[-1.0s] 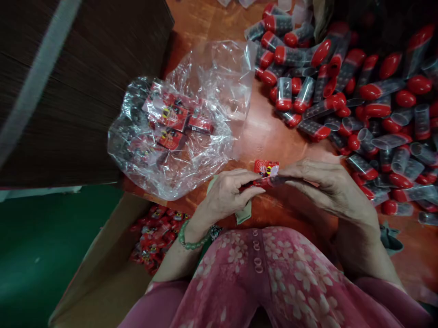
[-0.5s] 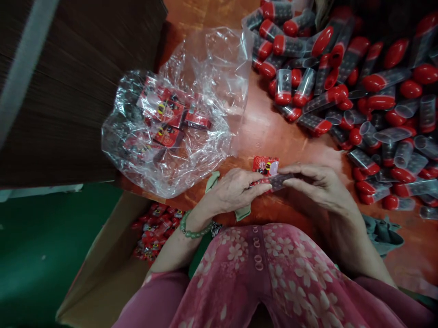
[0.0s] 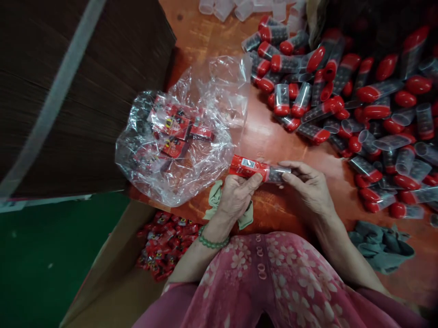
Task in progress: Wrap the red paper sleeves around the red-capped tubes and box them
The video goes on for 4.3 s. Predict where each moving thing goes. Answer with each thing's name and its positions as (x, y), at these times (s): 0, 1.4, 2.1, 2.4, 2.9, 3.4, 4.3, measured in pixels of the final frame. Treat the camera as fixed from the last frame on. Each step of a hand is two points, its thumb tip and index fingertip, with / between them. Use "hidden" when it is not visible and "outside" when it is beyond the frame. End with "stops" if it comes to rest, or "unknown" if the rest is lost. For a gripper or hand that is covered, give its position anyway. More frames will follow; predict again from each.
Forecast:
red-capped clear tube: (272, 173) (259, 170) (267, 166) (262, 168) (260, 170) hidden hidden
red printed paper sleeve: (248, 168) (237, 155) (255, 154) (251, 157) (263, 178) hidden hidden
red printed paper sleeve: hidden hidden hidden hidden hidden (265, 175) (273, 168)
left hand: (262, 174)/(260, 168) (252, 156)/(267, 153) (258, 160)/(271, 162) (254, 155)/(266, 153) (267, 178)/(283, 173) unknown
right hand: (282, 176)/(280, 166) (260, 179)/(266, 168) (261, 173)/(270, 169) (260, 177)/(269, 166) (259, 195)/(275, 185) (272, 182)/(271, 170) (275, 172)/(269, 172)

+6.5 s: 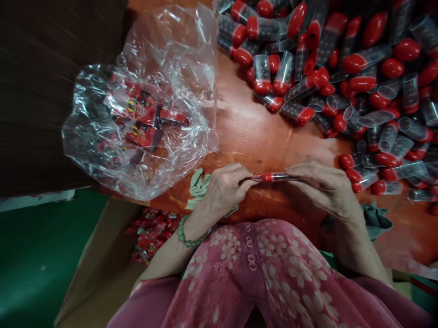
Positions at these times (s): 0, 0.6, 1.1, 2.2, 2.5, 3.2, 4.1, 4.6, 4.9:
red-capped clear tube: (279, 177) (278, 182) (277, 182) (252, 157) (252, 155) (238, 154) (240, 148) stops
red printed paper sleeve: (250, 179) (249, 185) (250, 189) (227, 142) (227, 139) (209, 134) (223, 129) (221, 133) (227, 137)
left hand: (258, 179)/(253, 182) (258, 188)/(254, 188) (258, 193)/(256, 192) (247, 150)/(250, 153) (244, 149)/(244, 149) (236, 140)/(242, 141) (233, 138)/(243, 132) (233, 140)/(246, 136) (240, 143)/(249, 143)
right hand: (291, 184)/(283, 177) (286, 184)/(277, 179) (280, 185)/(270, 182) (261, 165)/(260, 152) (256, 164)/(259, 153) (240, 164)/(246, 156) stops

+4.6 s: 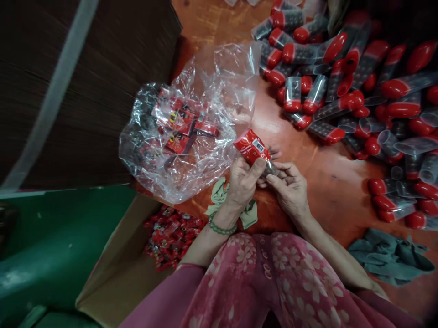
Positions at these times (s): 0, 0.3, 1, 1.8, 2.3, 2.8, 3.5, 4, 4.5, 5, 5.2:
red-capped clear tube: (266, 163) (268, 165) (264, 173) (189, 227) hidden hidden hidden hidden hidden hidden hidden
red printed paper sleeve: (251, 148) (255, 150) (255, 160) (193, 235) hidden hidden hidden hidden hidden hidden hidden
clear plastic bag of sleeves: (186, 126) (186, 126) (186, 126) (186, 126) (187, 135) (189, 129) (182, 110) (170, 112) (179, 127) (150, 132) (114, 127)
stack of red paper sleeves: hidden hidden hidden hidden hidden hidden hidden (155, 129) (280, 174) stops
left hand: (264, 156)/(274, 151) (269, 159)/(275, 157) (267, 169)/(278, 161) (195, 238)/(215, 225) (168, 218)/(171, 200) (167, 148)/(134, 120) (72, 127)/(116, 133) (73, 135)/(107, 133) (65, 138)/(111, 140) (40, 155)/(72, 154) outside/(33, 149)
right hand: (268, 176)/(271, 168) (265, 177)/(273, 170) (265, 182)/(273, 171) (228, 228)/(229, 221) (200, 161)/(193, 152) (158, 77)/(166, 88) (164, 130)/(164, 113) (135, 162)/(116, 116) (222, 177)/(224, 167) (92, 89)/(129, 113) (161, 160)/(163, 164)

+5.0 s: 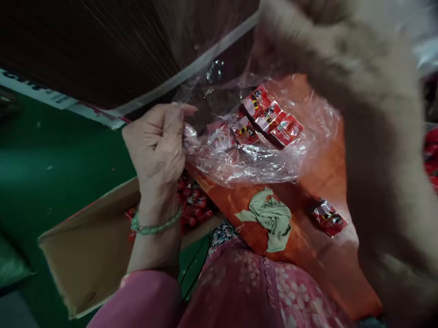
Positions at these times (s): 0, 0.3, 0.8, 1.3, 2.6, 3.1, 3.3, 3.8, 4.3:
clear plastic bag of sleeves: (253, 123) (246, 107) (265, 95) (266, 107) (269, 110) (285, 132) stops
stack of red paper sleeves: (328, 218) (328, 218) (328, 218) (328, 218) (328, 218) (328, 218) (358, 235) (410, 281) (376, 256)
left hand: (182, 101)/(194, 111) (171, 86)/(188, 94) (186, 75)/(188, 62) (222, 130)/(187, 89) (160, 92)/(160, 45) unknown
right hand: (263, 72)/(260, 102) (232, 147)/(227, 151) (222, 141)/(212, 127) (241, 144)/(238, 126) unknown

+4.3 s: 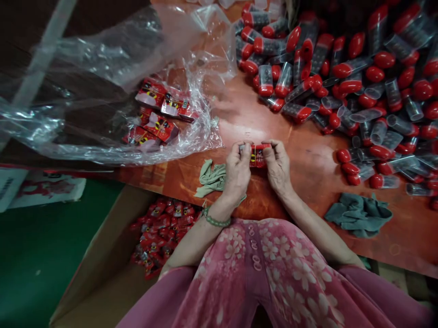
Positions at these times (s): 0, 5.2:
stack of red paper sleeves: (256, 155) (267, 164)
left hand: (250, 144)/(251, 147) (251, 124)/(258, 138)
right hand: (265, 147)/(262, 149) (288, 106)/(279, 83)

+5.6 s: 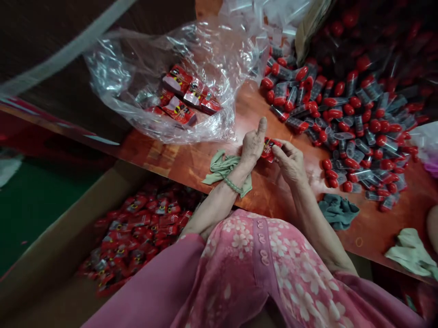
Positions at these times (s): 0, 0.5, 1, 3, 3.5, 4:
stack of red paper sleeves: (270, 149) (277, 151) (273, 139) (285, 151) (280, 153) (283, 158)
left hand: (263, 118)/(262, 141) (282, 140)/(271, 146) (278, 133)/(271, 137) (278, 152)/(284, 146) (279, 153)/(273, 149) (284, 163)/(289, 136)
right hand: (271, 148)/(270, 143) (277, 162)/(282, 146) (281, 148)/(290, 143) (393, 234)/(390, 239) unknown

